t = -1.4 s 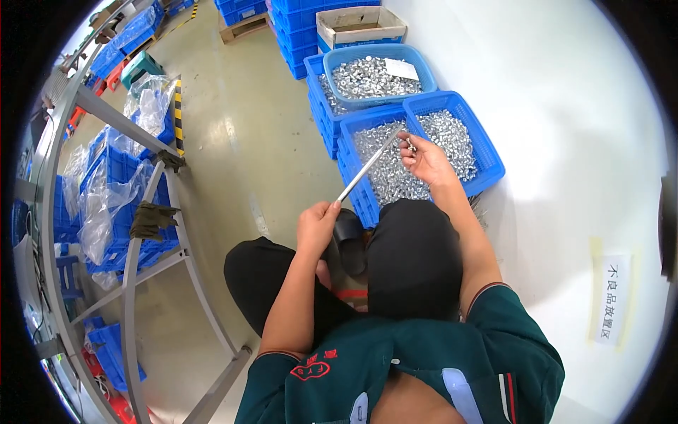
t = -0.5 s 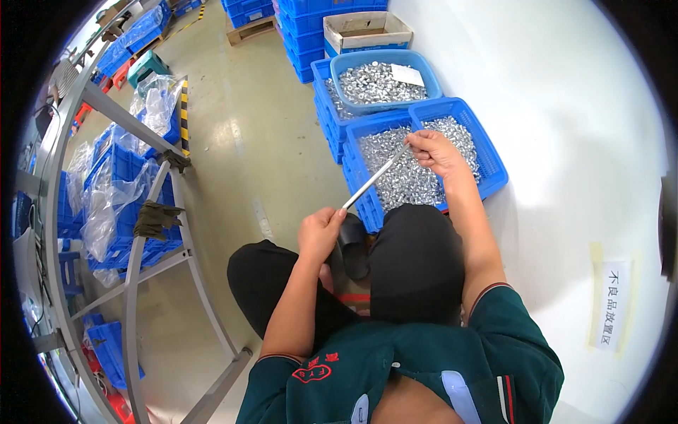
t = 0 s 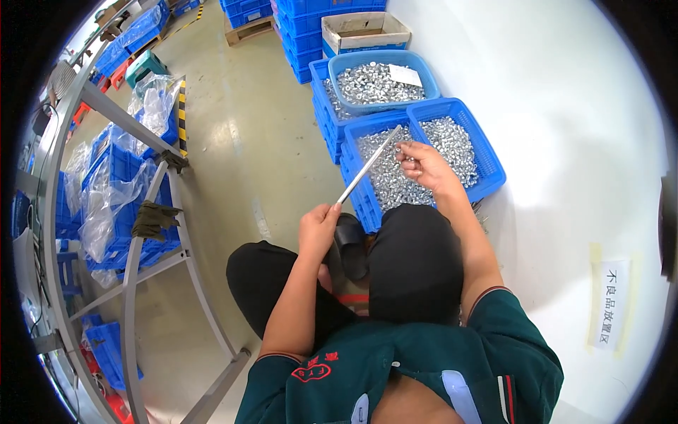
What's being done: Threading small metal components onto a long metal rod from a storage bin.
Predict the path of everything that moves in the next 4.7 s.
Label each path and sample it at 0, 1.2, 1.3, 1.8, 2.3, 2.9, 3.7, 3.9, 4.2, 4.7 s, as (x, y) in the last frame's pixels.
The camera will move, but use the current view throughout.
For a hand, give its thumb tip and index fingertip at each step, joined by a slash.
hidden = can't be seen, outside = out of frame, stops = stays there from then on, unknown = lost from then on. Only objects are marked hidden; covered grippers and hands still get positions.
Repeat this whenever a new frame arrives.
long metal rod: (369, 164) (366, 162) (362, 160) (369, 164) (381, 175) (377, 173) (376, 175) (371, 171) (376, 173) (374, 177)
handful of small silver metal parts: (406, 157) (405, 169) (403, 172) (413, 153) (416, 148) (413, 147) (406, 153) (395, 161) (414, 145) (413, 142)
right hand: (402, 148)/(397, 149) (397, 152)/(395, 158) (399, 162)/(397, 167) (414, 140)/(409, 145) (422, 131)/(415, 139) (413, 140)/(407, 142) (400, 149)/(395, 152) (396, 157)/(387, 158) (415, 140)/(409, 144) (414, 134)/(410, 142)

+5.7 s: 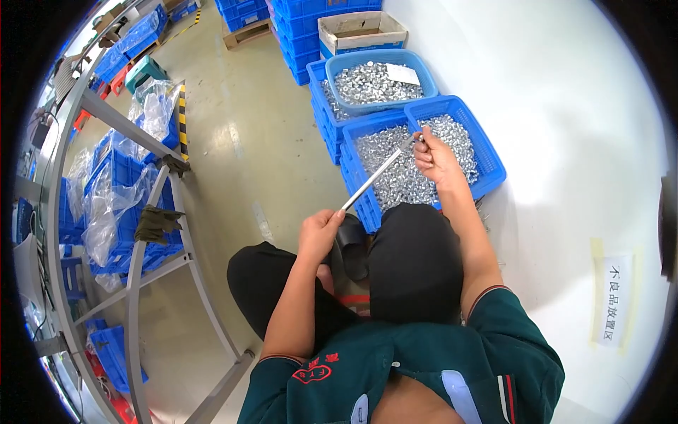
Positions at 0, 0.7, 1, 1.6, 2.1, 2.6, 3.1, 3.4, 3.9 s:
long metal rod: (378, 172) (369, 172) (366, 165) (367, 169) (370, 166) (360, 174) (370, 173) stops
handful of small silver metal parts: (421, 138) (398, 142) hidden hidden hidden hidden hidden hidden hidden
handful of small silver metal parts: hidden hidden hidden (392, 177) (399, 168) (409, 157) (410, 154) stops
right hand: (428, 127)/(417, 137) (396, 140)/(390, 150) (395, 181)/(402, 168) (386, 174)/(392, 174) (399, 157)/(393, 159) (405, 142)/(398, 142) (405, 133)/(402, 137) stops

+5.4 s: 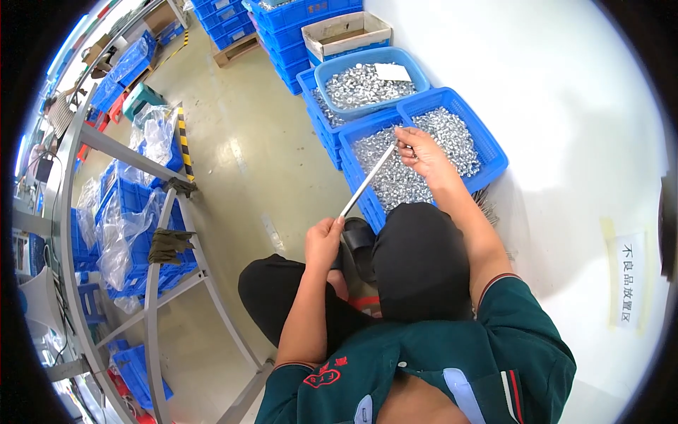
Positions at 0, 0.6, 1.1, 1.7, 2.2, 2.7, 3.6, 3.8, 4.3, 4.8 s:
long metal rod: (370, 177) (373, 173) (364, 172) (375, 175) (369, 176) (375, 147) (420, 147) (397, 167) (360, 182) (372, 175)
handful of small silver metal parts: (408, 147) (413, 150) (407, 153) (414, 151) (407, 150) (390, 187) (418, 169) (440, 151) (411, 162) (412, 154)
left hand: (340, 219)/(338, 231) (343, 217)/(343, 234) (339, 214)/(339, 231) (341, 218)/(341, 232) (339, 219)/(334, 234) (345, 188)/(342, 208) (377, 178)/(369, 189) (356, 202)/(350, 216) (344, 214)/(345, 228) (343, 220)/(342, 232)
right hand: (398, 129)/(404, 137) (403, 128)/(402, 134) (402, 135)/(394, 142) (410, 126)/(407, 136) (394, 135)/(398, 140) (379, 176)/(369, 178) (417, 146)/(407, 147) (443, 131)/(434, 132) (404, 147)/(396, 146) (404, 135)/(401, 140)

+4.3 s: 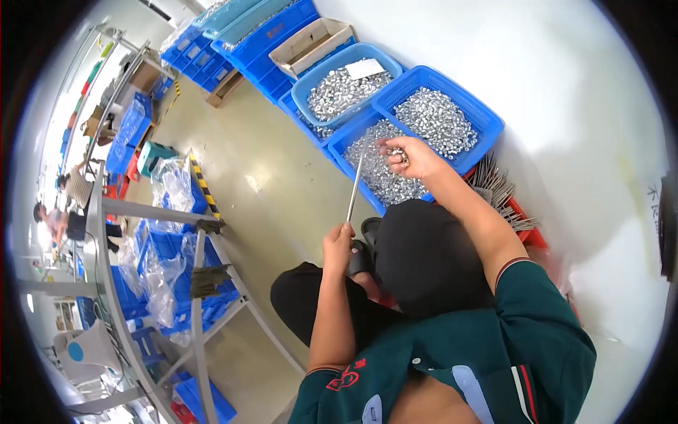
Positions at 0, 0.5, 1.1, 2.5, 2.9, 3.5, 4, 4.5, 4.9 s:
long metal rod: (355, 189) (366, 179) (359, 185) (368, 178) (362, 173) (354, 170) (363, 177) stops
handful of small silver metal parts: (399, 156) (399, 147) (390, 141) (395, 140) (379, 155) (397, 150) (399, 141) (392, 144) (389, 147)
right hand: (388, 143)/(381, 145) (385, 131)/(384, 137) (370, 134)/(377, 137) (386, 116)/(382, 126) (364, 144)/(361, 153) (387, 136)/(384, 141) (390, 125)/(386, 130) (382, 127)/(379, 130) (372, 146)/(373, 146)

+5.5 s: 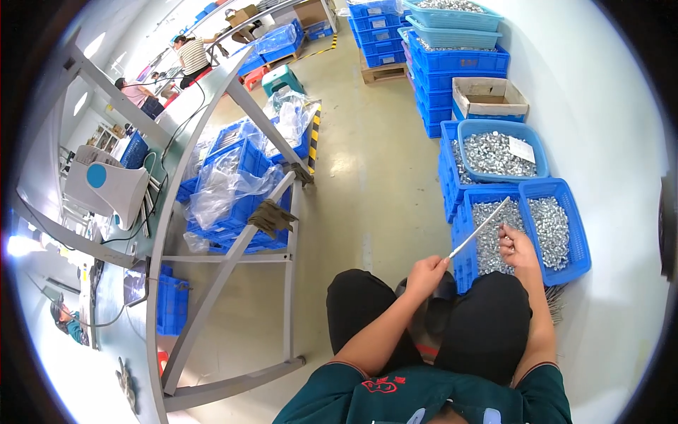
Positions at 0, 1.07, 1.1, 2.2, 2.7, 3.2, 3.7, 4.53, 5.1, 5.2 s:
long metal rod: (480, 228) (482, 246) (478, 245) (482, 230) (480, 240) (481, 240) (484, 230) (481, 240) (481, 234) (476, 228)
handful of small silver metal parts: (509, 241) (520, 237) (517, 233) (513, 238) (518, 230) (520, 233) (499, 240) (518, 231) (500, 241) (491, 246)
right hand: (506, 225)/(503, 226) (519, 217)/(513, 220) (516, 216)/(511, 219) (512, 216)/(508, 224) (521, 213)/(515, 212) (519, 215)/(513, 212) (487, 234)/(484, 232) (523, 210)/(515, 216) (489, 230)/(486, 234) (485, 235)/(482, 241)

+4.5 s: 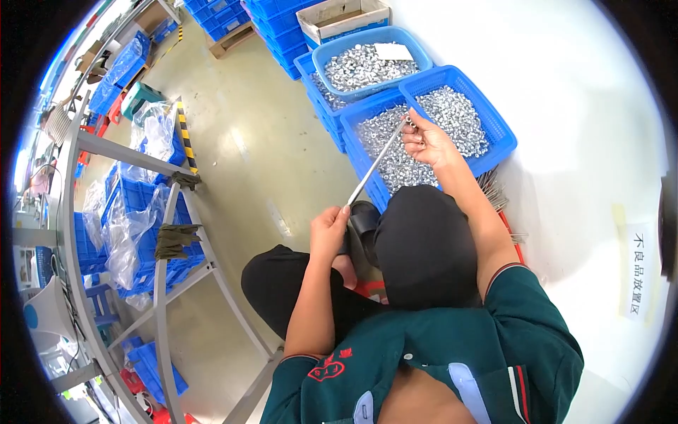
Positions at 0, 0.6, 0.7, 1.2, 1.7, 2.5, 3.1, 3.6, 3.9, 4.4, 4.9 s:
long metal rod: (378, 160) (374, 154) (366, 150) (372, 159) (378, 163) (360, 147) (375, 163) (372, 163) (378, 163) (378, 162) (377, 157)
handful of small silver metal parts: (415, 135) (397, 153) (389, 163) (416, 135) (417, 134) (399, 154) (417, 136) (417, 133) (417, 131) (416, 124) (408, 113)
right hand: (412, 111)/(405, 121) (379, 147)/(378, 152) (377, 154)/(376, 161) (409, 118)/(402, 123) (411, 111)/(405, 120) (398, 142)/(391, 145) (413, 119)/(409, 127) (412, 119)/(407, 119) (411, 116)/(407, 115) (407, 117)/(405, 113) (402, 110)/(401, 108)

